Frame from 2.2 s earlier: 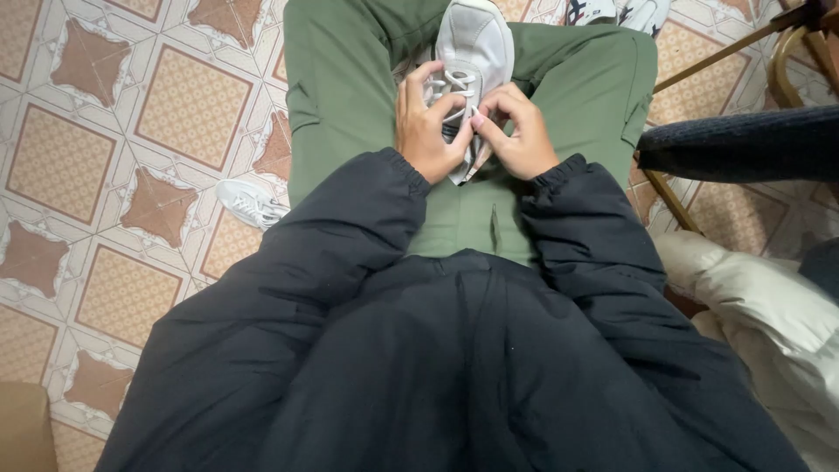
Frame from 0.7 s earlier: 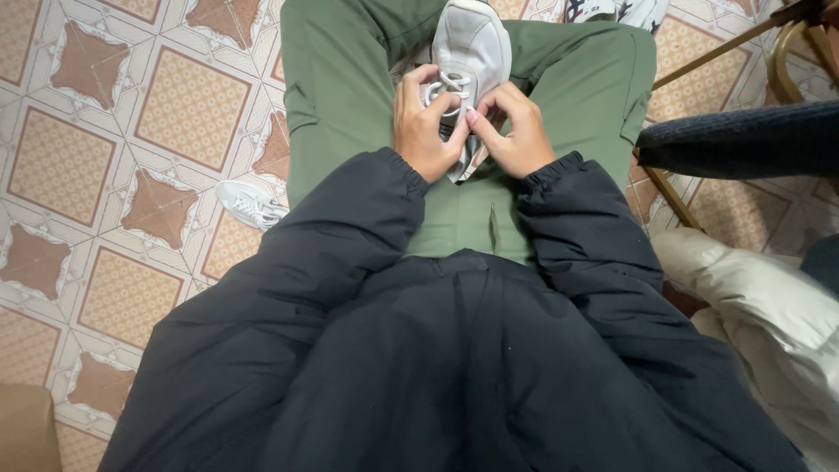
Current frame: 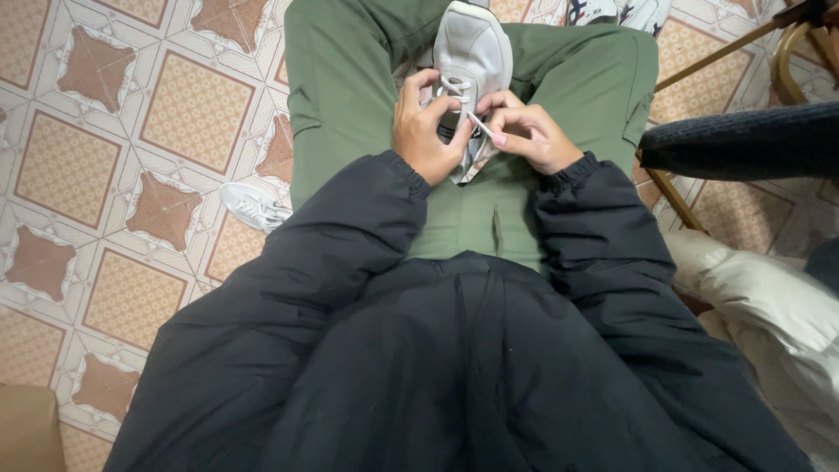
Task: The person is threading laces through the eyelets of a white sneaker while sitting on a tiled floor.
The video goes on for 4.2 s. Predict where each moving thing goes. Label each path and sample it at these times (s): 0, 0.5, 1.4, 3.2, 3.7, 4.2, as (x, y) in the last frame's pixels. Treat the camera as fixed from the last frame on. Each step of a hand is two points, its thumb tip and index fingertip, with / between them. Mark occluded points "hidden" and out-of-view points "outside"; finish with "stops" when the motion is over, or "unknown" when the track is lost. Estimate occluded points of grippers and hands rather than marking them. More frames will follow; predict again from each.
white sneaker: (468, 84) (476, 84) (479, 83) (475, 57) (480, 50) (500, 53)
white shoelace: (469, 113) (476, 108) (485, 105) hidden hidden (510, 78)
left hand: (466, 123)/(456, 112) (464, 118)/(451, 86) (443, 105)/(439, 92) (452, 78)/(439, 76) (454, 77)/(446, 78) (472, 84)/(457, 80)
right hand: (493, 142)/(499, 148) (513, 114)/(514, 128) (538, 113)/(538, 122) unknown

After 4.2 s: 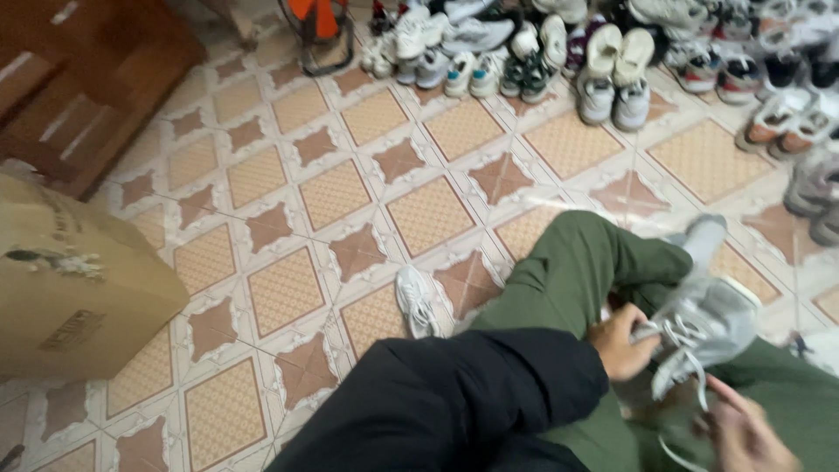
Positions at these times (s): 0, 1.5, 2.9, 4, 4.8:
white sneaker: (692, 336) (694, 371) (695, 379) (677, 355) (659, 353)
white shoelace: (692, 359) (651, 366) (651, 376) (649, 366) (646, 367)
left hand: (653, 341)/(639, 329) (636, 372)/(648, 360) (643, 391)/(655, 374) (646, 361)/(636, 361) (637, 367)/(635, 359)
right hand: (676, 441)/(676, 416) (644, 374)/(662, 380) (651, 386)/(663, 397) (637, 376)/(648, 376) (630, 375)/(647, 368)

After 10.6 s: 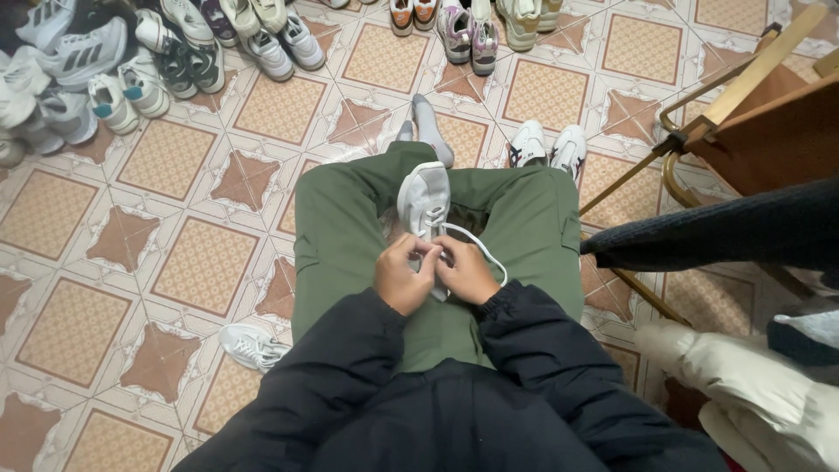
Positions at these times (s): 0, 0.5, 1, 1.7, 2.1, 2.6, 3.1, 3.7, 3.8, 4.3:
left hand: (439, 251)/(431, 255) (412, 234)/(415, 238) (431, 247)/(425, 245) (427, 246)/(422, 248) stops

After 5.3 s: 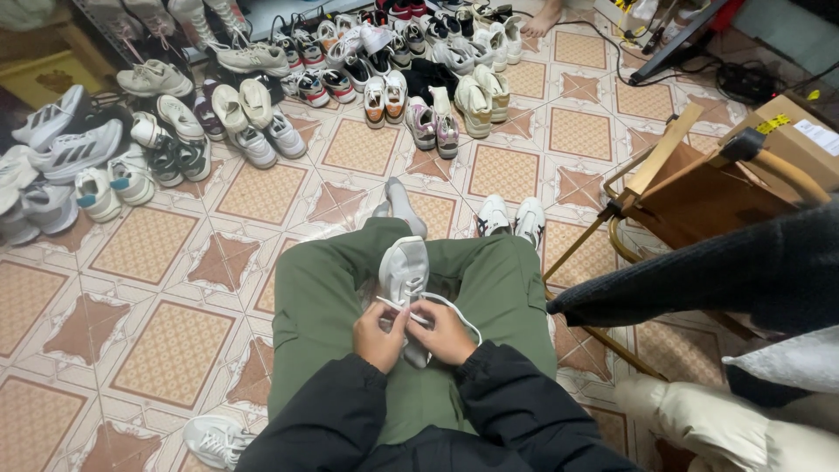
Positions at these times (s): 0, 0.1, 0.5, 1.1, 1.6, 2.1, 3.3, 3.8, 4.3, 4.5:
left hand: (406, 312)/(397, 318) (406, 313)/(396, 320) (404, 311)/(395, 318) (411, 308)/(403, 316) (409, 313)/(403, 312) (407, 311)/(403, 320) (419, 317)/(409, 311) (407, 306)/(403, 317) (414, 310)/(412, 321) (403, 303)/(397, 301)
right hand: (407, 325)/(405, 315) (406, 325)/(404, 315) (408, 322)/(405, 315) (410, 325)/(417, 324) (411, 325)/(413, 324) (410, 324)/(411, 319) (416, 321)/(418, 319) (411, 322)/(413, 317) (413, 322)/(417, 315) (413, 321)/(422, 316)

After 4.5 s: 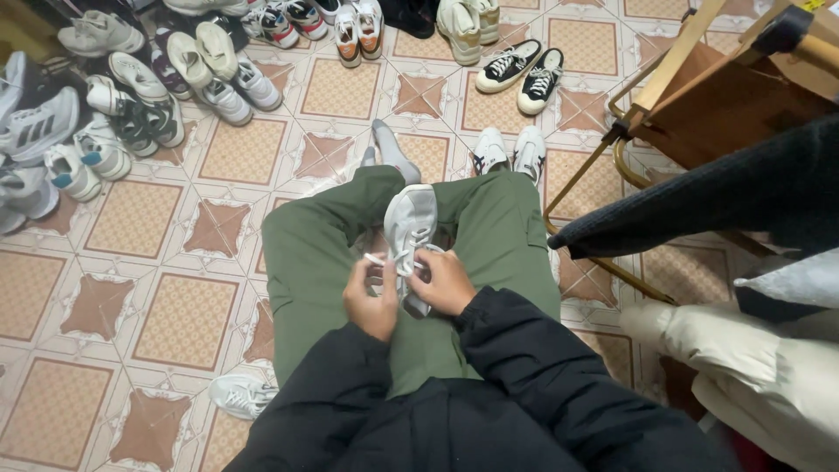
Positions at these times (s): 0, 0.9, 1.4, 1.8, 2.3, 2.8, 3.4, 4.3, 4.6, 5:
white sneaker: (412, 243) (408, 242) (406, 243) (404, 244) (410, 241) (411, 240) (391, 237) (397, 227) (390, 226) (385, 233)
white shoelace: (404, 257) (407, 256) (408, 258) (407, 258) (403, 259) (399, 261) (392, 250) (384, 245) (395, 233) (393, 235)
left hand: (393, 261)/(387, 260) (404, 268)/(397, 259) (407, 269)/(402, 264) (403, 269)/(398, 269) (399, 267)/(397, 274) (398, 273)/(395, 280) (386, 264)/(382, 273) (343, 260)/(341, 269) (364, 260)/(353, 254) (381, 261)/(373, 254)
right hand: (408, 277)/(417, 271) (407, 280)/(414, 275) (408, 280)/(413, 276) (406, 276)/(415, 270) (405, 273)/(416, 265) (411, 270)/(422, 255) (419, 264)/(430, 247) (418, 244)/(428, 247) (418, 238)/(423, 241) (411, 245)/(419, 247)

